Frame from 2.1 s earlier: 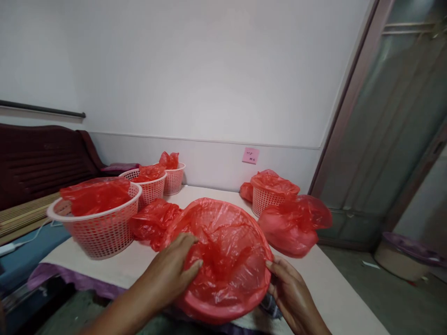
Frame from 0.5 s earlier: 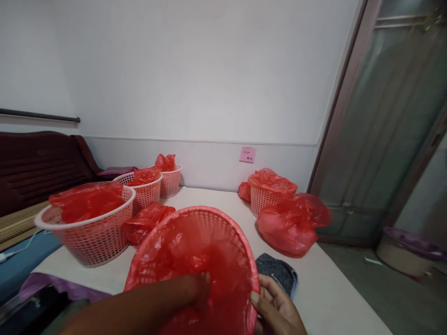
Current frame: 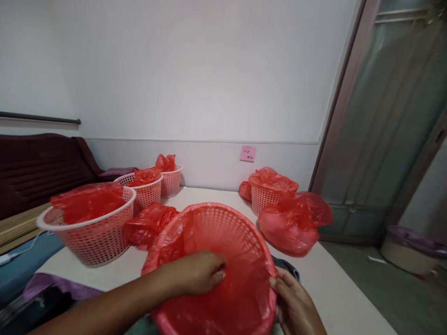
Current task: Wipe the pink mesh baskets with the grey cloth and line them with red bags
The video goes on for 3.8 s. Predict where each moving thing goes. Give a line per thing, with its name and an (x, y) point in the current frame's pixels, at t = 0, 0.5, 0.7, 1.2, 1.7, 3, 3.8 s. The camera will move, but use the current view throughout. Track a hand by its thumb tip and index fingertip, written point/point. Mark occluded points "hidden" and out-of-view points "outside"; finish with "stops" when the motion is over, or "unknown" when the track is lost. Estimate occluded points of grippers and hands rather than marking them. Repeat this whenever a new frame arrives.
pink mesh basket: (211, 270) (238, 270) (231, 268) (226, 264) (219, 253) (197, 251) (199, 251)
red plastic liner bag: (212, 265) (257, 261) (258, 260) (238, 258) (229, 244) (199, 229) (200, 230)
left hand: (226, 269)/(229, 271) (187, 290)/(192, 302) (189, 271)/(196, 282) (202, 258)/(206, 255) (187, 252)/(193, 254) (173, 252)/(168, 247) (163, 257)/(167, 266)
right hand: (267, 275)/(264, 270) (287, 274)/(286, 271) (286, 277)/(285, 273) (277, 272)/(275, 266) (267, 265)/(269, 259) (237, 249)/(239, 249) (237, 290)/(239, 289)

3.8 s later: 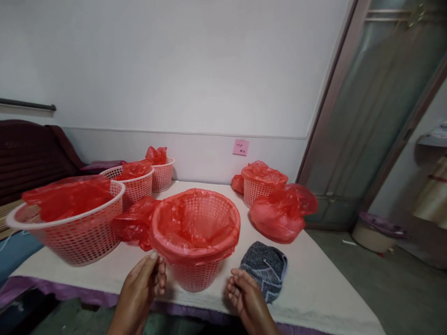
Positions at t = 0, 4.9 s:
pink mesh basket: (196, 244) (231, 273)
red plastic liner bag: (196, 223) (236, 297)
right hand: (233, 279)/(234, 277) (287, 275)/(284, 275)

